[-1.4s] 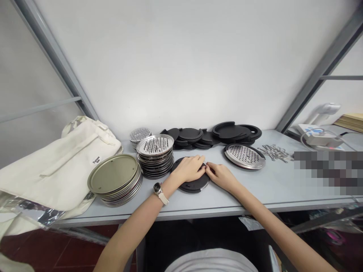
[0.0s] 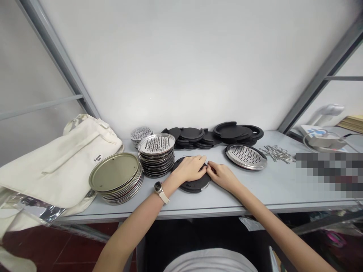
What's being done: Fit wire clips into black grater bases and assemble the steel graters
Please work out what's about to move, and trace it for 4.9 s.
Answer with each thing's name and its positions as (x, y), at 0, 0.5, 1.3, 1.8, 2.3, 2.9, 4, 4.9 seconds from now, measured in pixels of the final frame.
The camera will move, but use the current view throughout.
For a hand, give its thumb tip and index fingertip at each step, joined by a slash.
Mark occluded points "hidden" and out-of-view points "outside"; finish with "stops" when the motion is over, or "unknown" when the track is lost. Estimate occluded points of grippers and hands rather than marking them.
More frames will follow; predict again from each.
left hand: (206, 167)/(204, 165) (206, 167)/(204, 165) (205, 167)/(203, 164) (204, 164)/(203, 163) (202, 165)/(203, 161) (204, 161)/(210, 159) stops
right hand: (208, 167)/(209, 173) (208, 167)/(208, 172) (208, 169)/(214, 176) (208, 166)/(206, 167) (207, 166)/(202, 164) (209, 164)/(207, 166) (209, 165)/(207, 168) (210, 161)/(206, 164)

